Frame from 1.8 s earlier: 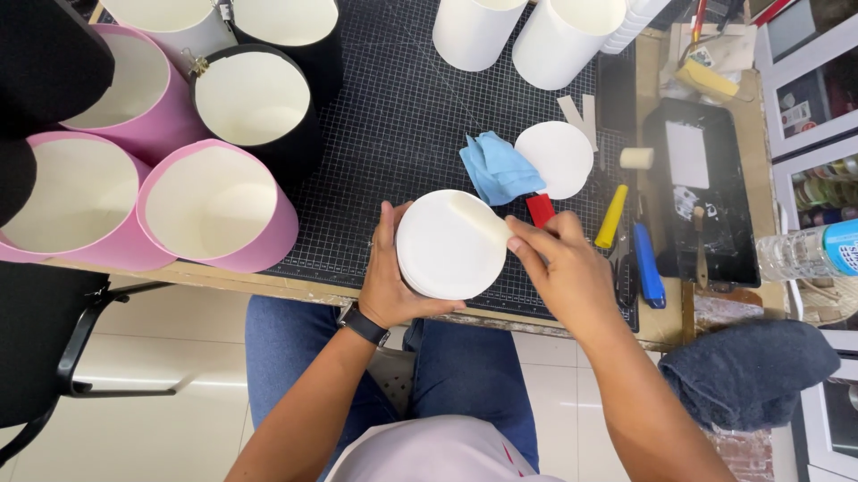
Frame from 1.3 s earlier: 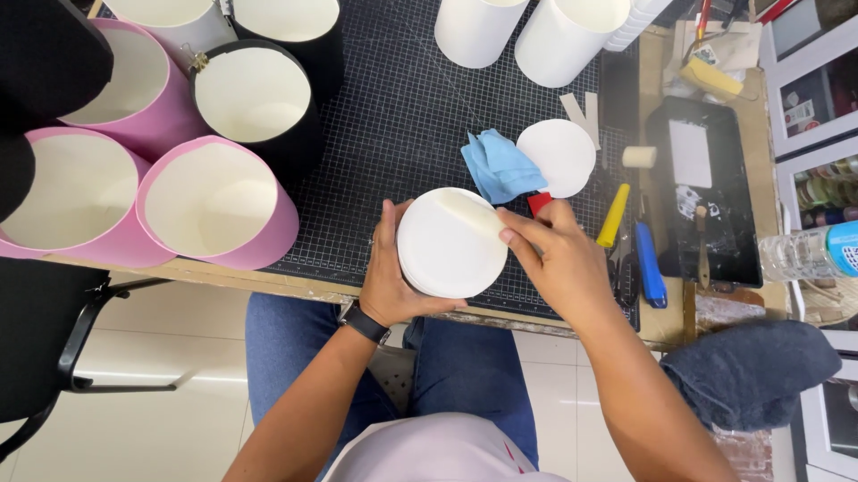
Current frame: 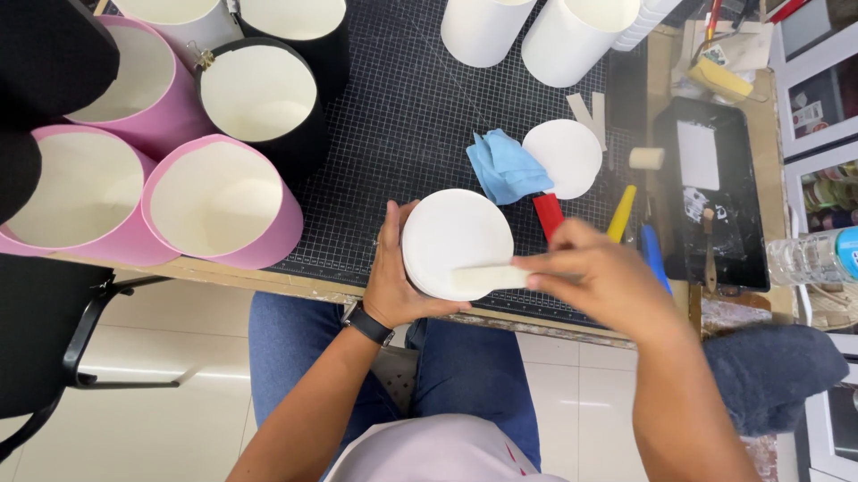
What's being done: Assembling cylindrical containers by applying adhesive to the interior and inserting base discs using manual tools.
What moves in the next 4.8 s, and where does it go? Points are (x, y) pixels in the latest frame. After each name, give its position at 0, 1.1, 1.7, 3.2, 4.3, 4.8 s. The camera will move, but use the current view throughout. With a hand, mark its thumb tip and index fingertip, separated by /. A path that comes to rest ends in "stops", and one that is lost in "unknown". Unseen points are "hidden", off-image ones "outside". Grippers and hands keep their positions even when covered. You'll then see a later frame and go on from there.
white cylindrical container with base disc: (456, 245) (458, 238) (465, 252) (440, 234) (432, 238) (438, 234)
white bone folder: (526, 276) (567, 230) (539, 182) (516, 178) (443, 160) (452, 109)
left hand: (463, 311)/(385, 201) (471, 301)/(386, 225) (388, 249)/(398, 221) (377, 216)/(383, 231) stops
right hand: (530, 282)/(520, 272) (569, 239)/(573, 204) (541, 213)/(522, 201) (484, 194)/(499, 183) (414, 188)/(409, 188) (422, 142)/(424, 151)

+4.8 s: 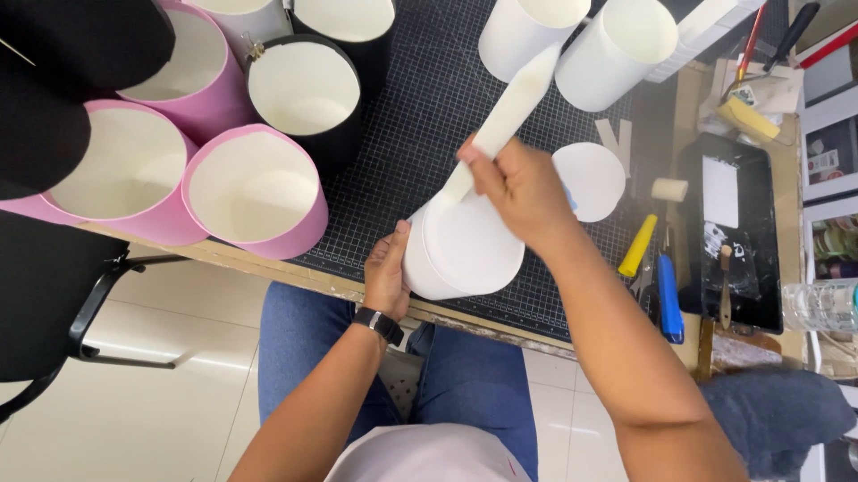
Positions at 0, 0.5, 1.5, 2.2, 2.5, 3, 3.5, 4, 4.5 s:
white cylindrical container with base disc: (463, 244) (465, 242) (467, 243) (459, 262) (457, 246) (453, 245) (454, 247) (454, 245) (448, 240)
white bone folder: (501, 125) (543, 111) (620, 175) (612, 216) (603, 226) (615, 230) (622, 254) (620, 250) (605, 231)
left hand: (404, 221)/(407, 236) (403, 221)/(406, 236) (407, 223)/(408, 236) (417, 211)/(417, 216) (418, 206)/(416, 210) (419, 203)/(418, 210) (418, 204)/(417, 211) (420, 201)/(420, 208) (405, 182)/(411, 177)
right hand: (469, 154)/(467, 162) (507, 130)/(498, 133) (583, 178)/(574, 180) (573, 222)/(556, 204) (550, 234)/(541, 215) (568, 235)/(555, 223) (576, 254)/(556, 240) (570, 254)/(553, 240) (541, 238)/(530, 226)

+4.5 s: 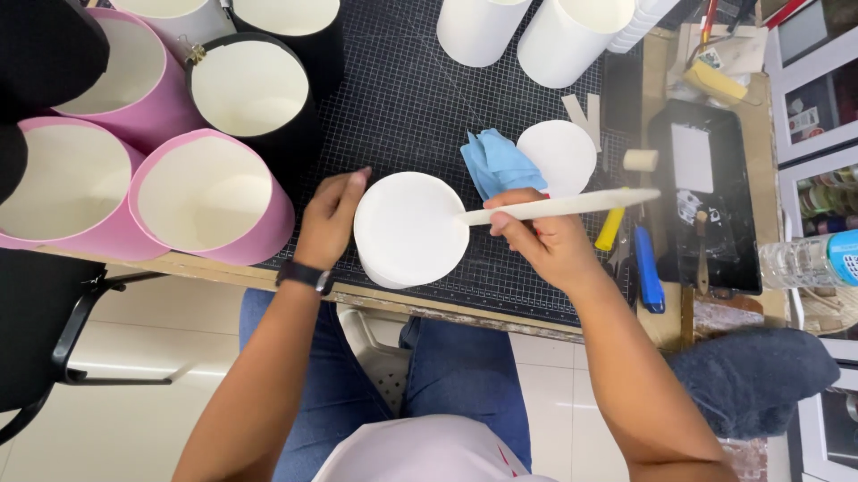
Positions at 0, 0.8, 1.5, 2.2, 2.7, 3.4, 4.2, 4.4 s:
white cylindrical container with base disc: (412, 230) (412, 241) (414, 243) stops
white bone folder: (559, 206) (539, 204) (537, 223) (506, 270) (563, 230) (562, 200) (537, 186) (544, 190)
left hand: (360, 175)/(369, 169) (447, 314)/(411, 172) (443, 310)/(415, 174) (445, 313)/(418, 177) (444, 323)/(419, 176) (448, 308)/(421, 181) (455, 294)/(430, 175) (452, 293)/(427, 175)
right hand: (497, 219)/(486, 208) (483, 230)/(472, 225) (484, 241)/(471, 231) (457, 288)/(446, 280) (503, 248)/(490, 240) (514, 215)/(499, 205) (509, 195)/(489, 186) (507, 203)/(488, 192)

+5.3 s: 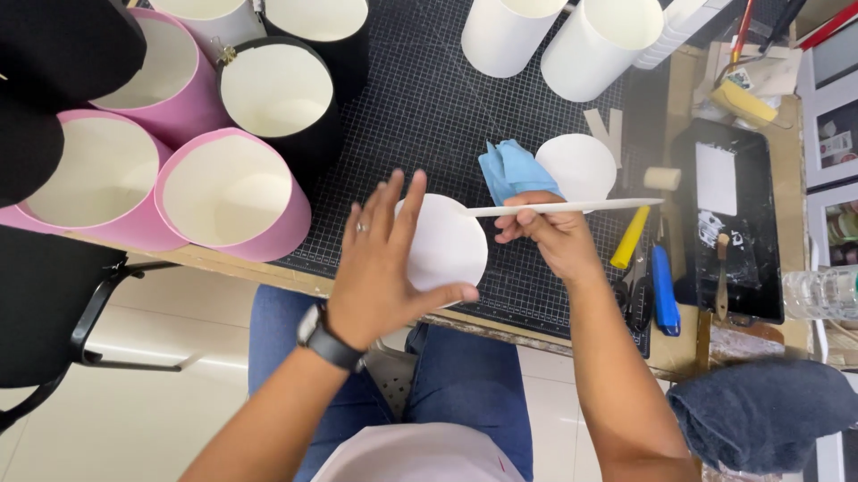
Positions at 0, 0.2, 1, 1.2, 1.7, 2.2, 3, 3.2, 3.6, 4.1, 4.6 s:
white bone folder: (563, 208) (557, 193) (569, 227) (556, 205) (556, 207) (566, 233) (576, 261) (577, 249) (553, 194) (578, 235) (591, 215)
left hand: (475, 298)/(418, 176) (477, 304)/(394, 189) (487, 316)/(429, 182) (477, 313)/(431, 185) (458, 250)/(411, 145) (410, 203)/(366, 158) (441, 187)/(435, 133) (421, 207)/(379, 160) (424, 211)/(381, 154) (442, 216)/(404, 149) (440, 220)/(401, 151)
right hand: (521, 215)/(507, 205) (520, 203)/(506, 196) (528, 228)/(516, 216) (519, 210)/(505, 201) (520, 206)/(506, 193) (535, 224)/(521, 211) (541, 244)/(527, 229) (545, 237)/(529, 224) (523, 194)/(509, 183) (537, 226)/(525, 212) (533, 224)/(517, 216)

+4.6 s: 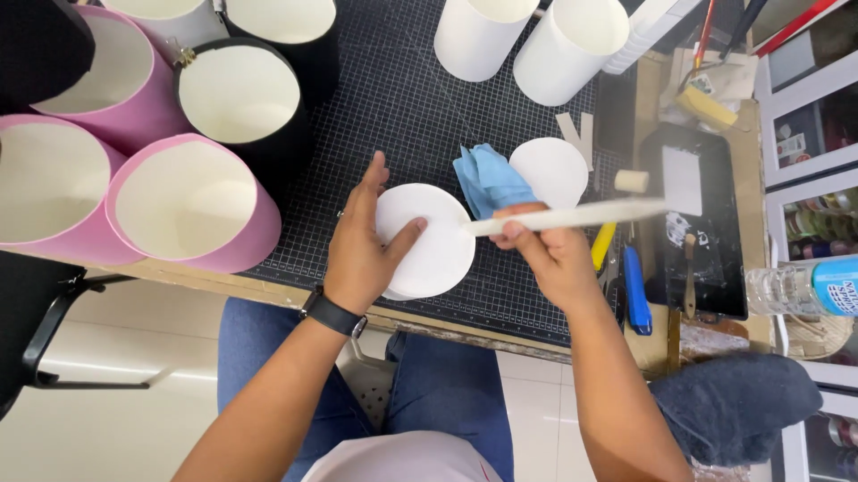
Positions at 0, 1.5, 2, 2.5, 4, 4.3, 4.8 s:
white bone folder: (566, 217) (559, 229) (562, 222) (537, 176) (552, 207) (549, 236) (549, 178)
left hand: (418, 223)/(376, 155) (442, 268)/(449, 250) (448, 290)/(455, 280) (454, 305)/(451, 281) stops
right hand: (510, 226)/(494, 218) (500, 242)/(490, 231) (500, 230)/(490, 219) (477, 195)/(467, 188) (497, 221)/(488, 208) (491, 255)/(477, 247) (482, 205)/(470, 197)

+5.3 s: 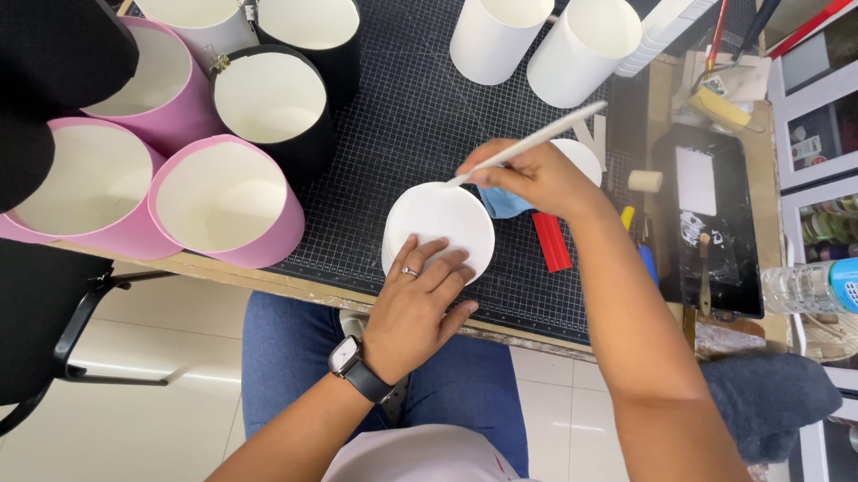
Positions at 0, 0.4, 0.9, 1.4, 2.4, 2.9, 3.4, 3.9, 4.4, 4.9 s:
white bone folder: (527, 145) (536, 148) (584, 207) (581, 191) (571, 244) (555, 269) (524, 280) (562, 244) (579, 240) (580, 185)
left hand: (477, 305)/(471, 275) (477, 306)/(471, 275) (479, 304)/(472, 275) (476, 310)/(470, 278) (459, 309)/(463, 245) (451, 298)/(460, 250) (450, 302)/(461, 252) (446, 301)/(447, 244) (438, 315)/(383, 191) (456, 334)/(370, 212)
right hand: (472, 176)/(461, 170) (481, 180)/(468, 174) (522, 226)/(511, 214) (531, 208)/(517, 200) (508, 248)/(500, 237) (500, 274)/(488, 265) (471, 287)/(460, 279) (486, 257)/(481, 247) (546, 231)/(537, 224) (523, 191)/(514, 186)

